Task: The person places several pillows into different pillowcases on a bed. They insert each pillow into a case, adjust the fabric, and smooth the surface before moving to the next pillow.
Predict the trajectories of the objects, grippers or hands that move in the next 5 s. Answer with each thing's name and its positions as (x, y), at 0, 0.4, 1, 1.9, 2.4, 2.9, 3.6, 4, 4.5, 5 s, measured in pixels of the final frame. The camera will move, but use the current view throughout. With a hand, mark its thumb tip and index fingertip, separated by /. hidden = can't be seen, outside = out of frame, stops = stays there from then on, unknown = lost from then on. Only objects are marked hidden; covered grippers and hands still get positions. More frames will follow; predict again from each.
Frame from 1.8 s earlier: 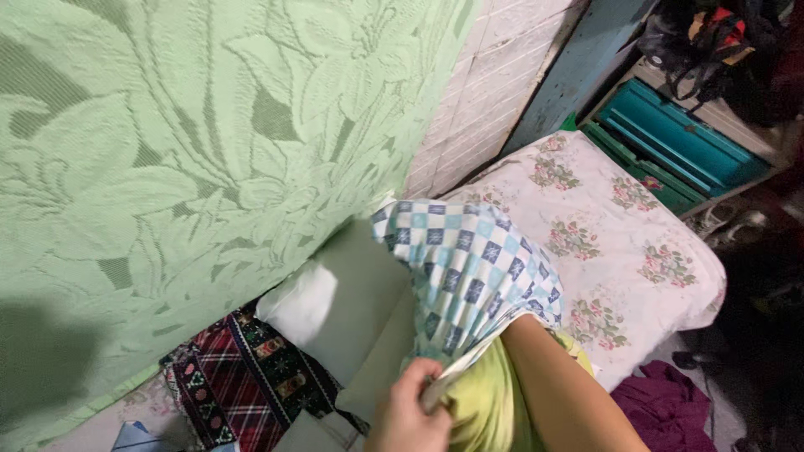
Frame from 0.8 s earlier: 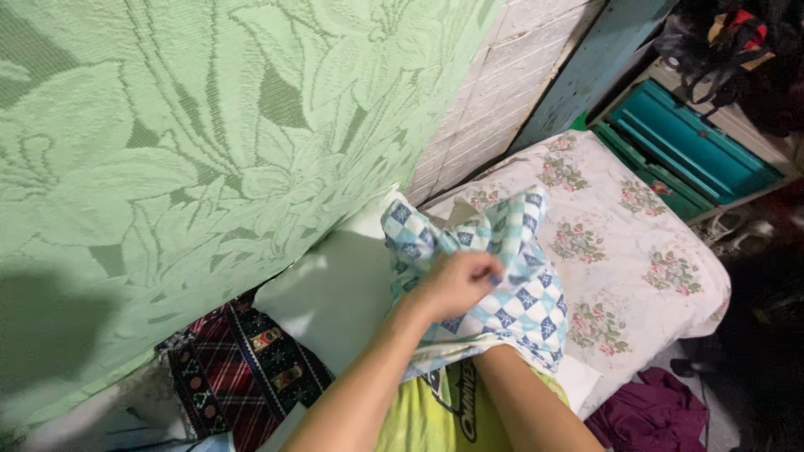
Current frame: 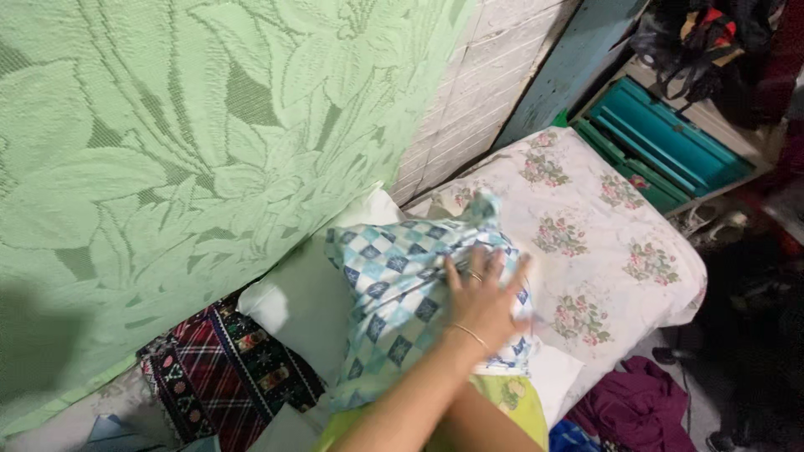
blue checkered pillowcase: (421, 301) (416, 285) (403, 281) (417, 262) (407, 270) (415, 283) (401, 277) (402, 271) (425, 277) (411, 249)
lime green pillow: (433, 408) (465, 412) (378, 418) (342, 398) (333, 397) (349, 405) (336, 403) (319, 388) (313, 383) (382, 369)
left hand: (519, 328)/(520, 272) (488, 356)/(502, 308) (457, 396)/(453, 378) (407, 344)/(408, 312) (423, 306)/(413, 279) (432, 291)/(426, 260) (438, 284)/(429, 254) (432, 279)/(424, 250) unknown
right hand: (392, 328)/(381, 315) (414, 376)/(395, 368) (475, 314)/(470, 305) (441, 300)/(446, 286) (412, 336)/(410, 320) (479, 277)/(501, 260) (459, 300)/(460, 289) (420, 386)/(423, 380) outside/(374, 406) (451, 352)/(456, 342)

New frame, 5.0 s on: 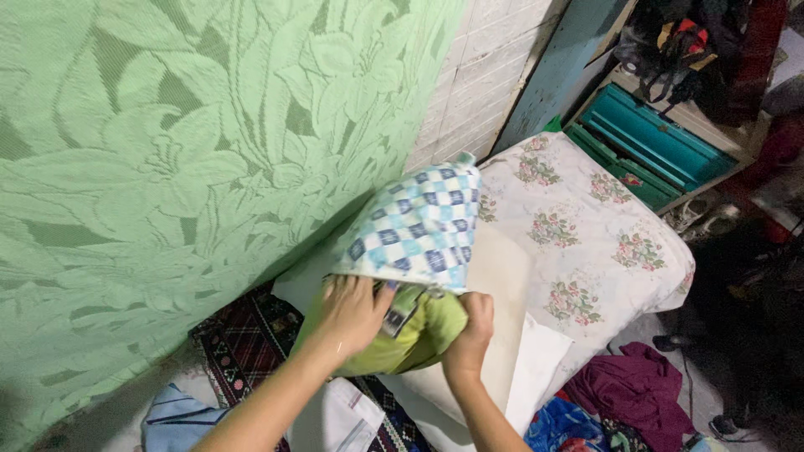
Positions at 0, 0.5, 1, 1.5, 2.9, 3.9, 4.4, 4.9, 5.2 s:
blue checkered pillowcase: (417, 229) (468, 222) (498, 212) (482, 205) (456, 200) (491, 265) (458, 302) (468, 281) (473, 267)
lime green pillow: (396, 326) (407, 274) (483, 282) (494, 287) (521, 249) (405, 318) (396, 321) (413, 328) (427, 334)
left hand: (388, 285)/(373, 253) (363, 274)/(339, 286) (399, 288)/(406, 289) (421, 239)/(416, 229) (453, 326)/(435, 312) (365, 378)/(363, 354) (374, 330)/(327, 304) (400, 368)/(353, 314) (403, 373)/(360, 311)
right hand: (452, 311)/(456, 302) (485, 327)/(498, 305) (453, 311)/(454, 231) (500, 306)/(497, 250) (514, 173)/(518, 104) (418, 337)/(412, 264) (399, 372)/(379, 337) (342, 277)/(325, 268) (376, 270)/(373, 269)

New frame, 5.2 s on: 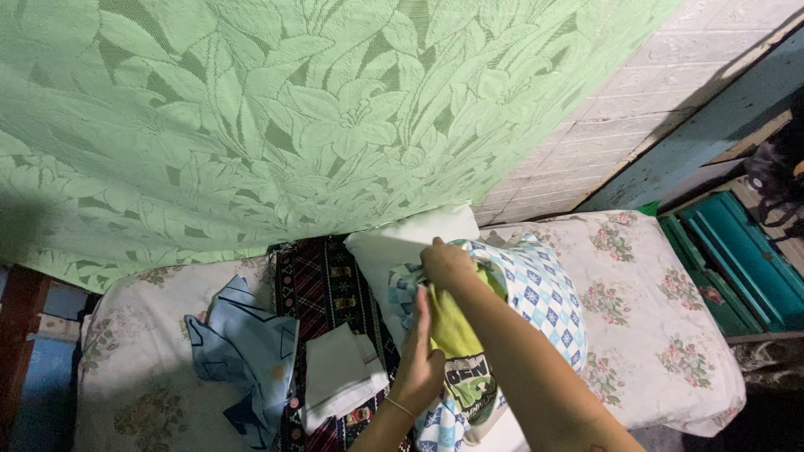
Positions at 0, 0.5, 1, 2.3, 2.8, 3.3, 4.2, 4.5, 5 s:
blue checkered pillowcase: (521, 295) (521, 317) (505, 339) (492, 304) (501, 287) (482, 290) (454, 317) (445, 305) (435, 312)
lime green pillow: (459, 333) (476, 343) (496, 364) hidden hidden hidden hidden hidden hidden
left hand: (432, 352)/(419, 287) (421, 294)/(423, 266) (452, 266)/(458, 260) (446, 211)/(454, 217) (480, 274)/(481, 276) (440, 277)/(398, 271) (471, 364)/(455, 317) (454, 364)/(440, 321) (447, 342)/(430, 303)
right hand: (432, 264)/(428, 261) (457, 263)/(452, 253) (476, 252)/(474, 247) (505, 315)/(503, 310) (513, 310)/(508, 305) (513, 336)/(512, 333) (469, 349)/(475, 314) (450, 333)/(457, 304) (435, 319)/(437, 287)

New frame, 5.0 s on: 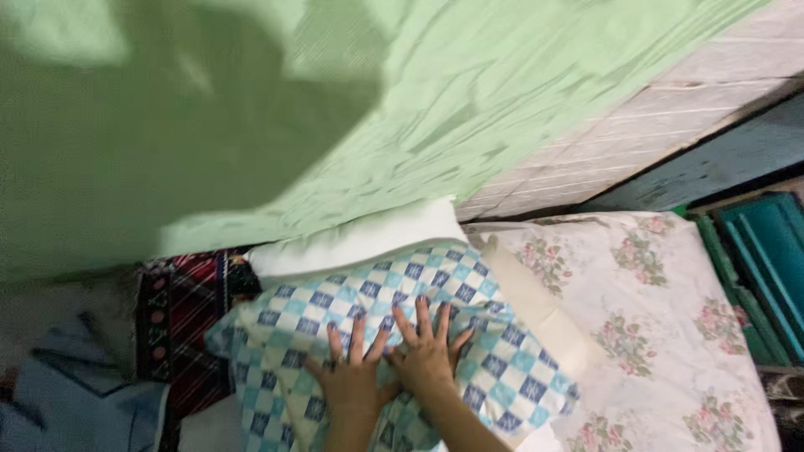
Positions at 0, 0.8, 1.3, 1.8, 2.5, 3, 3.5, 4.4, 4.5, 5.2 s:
blue checkered pillowcase: (389, 345) (414, 353) (238, 358) outside outside outside outside (536, 376) (631, 372) (637, 325)
light blue patterned pillowcase: (82, 395) (82, 395) (82, 395) (82, 395) (82, 395) (124, 393) outside hidden hidden (647, 436)
cream pillow: (534, 308) (534, 308) (534, 308) (534, 308) (534, 308) (534, 308) (534, 308) (534, 308) (534, 308) (467, 373)
left hand: (401, 390)/(384, 332) outside/(448, 419) (154, 367)/(156, 332) outside (128, 431)/(133, 422) (220, 411)/(206, 399) outside (360, 414)/(357, 397) (360, 348)/(351, 327) (425, 392)/(414, 389)
right hand: (389, 354)/(396, 309) (533, 347)/(540, 345) (442, 293)/(436, 281) outside/(62, 439) (305, 431)/(327, 404) (350, 439)/(341, 436) (303, 392)/(285, 396) outside outside (625, 380)/(641, 348)

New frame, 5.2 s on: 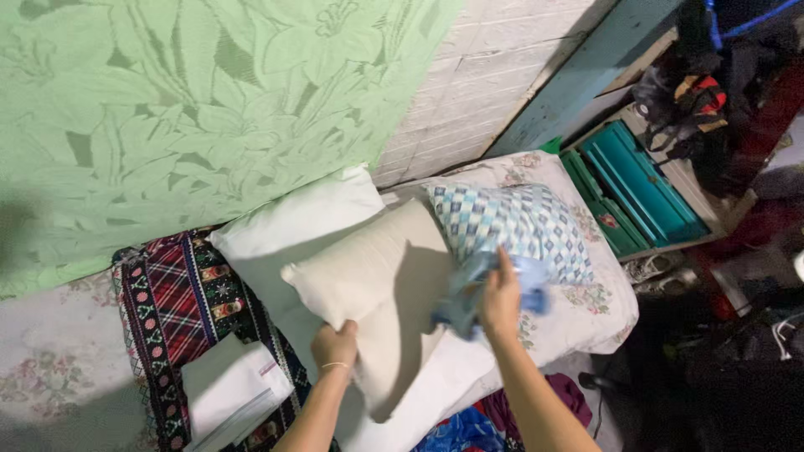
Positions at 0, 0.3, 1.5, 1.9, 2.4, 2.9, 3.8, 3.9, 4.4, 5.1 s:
light blue patterned pillowcase: (487, 291) (435, 283) (213, 393) stops
white striped pillowcase: (236, 392) (236, 392) (229, 392) (207, 328) (239, 295) (333, 366) (336, 369) (336, 369) (328, 354) (287, 322)
left hand: (353, 325)/(345, 327) (357, 347)/(353, 345) (235, 350)/(238, 339) (142, 326)/(153, 278) (65, 99)/outside (321, 280)/(336, 269) (323, 297)/(344, 257) (323, 295)/(343, 254) (335, 302)/(348, 254) (224, 259)/(208, 215)
right hand: (493, 274)/(501, 249) (425, 275)/(421, 246) (247, 372)/(246, 330) (306, 285)/(311, 275) (391, 277)/(384, 268) (338, 329)/(333, 304) (324, 351)/(324, 344) (326, 352)/(325, 342) (341, 316)/(343, 307) (335, 276)/(333, 285)

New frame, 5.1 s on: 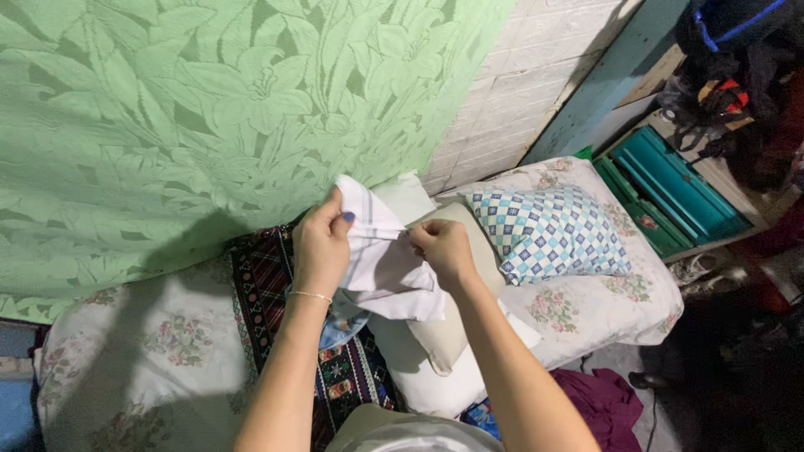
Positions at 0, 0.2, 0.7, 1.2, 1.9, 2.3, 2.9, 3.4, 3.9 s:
white striped pillowcase: (383, 257) (369, 244) (366, 241) (378, 265) (384, 257) (342, 220) (281, 229) (231, 256) (335, 247)
cream pillow: (455, 286) (455, 286) (455, 286) (455, 286) (455, 286) (455, 286) (442, 249) (454, 236) (456, 234)
left hand: (347, 213)/(336, 187) (372, 208)/(321, 166) (357, 215)/(331, 157) (266, 252)/(280, 235) (280, 262)/(308, 227) (232, 193)/(224, 181) (170, 207)/(178, 177) (235, 203)/(233, 178) (380, 217)/(366, 215)
right hand: (411, 229)/(409, 236) (392, 234)/(392, 239) (421, 259)/(427, 262) (492, 235)/(495, 233) (461, 278)/(472, 214) (438, 219)/(463, 166) (392, 275)/(410, 243) (451, 259)/(460, 254) (529, 286)/(521, 270)

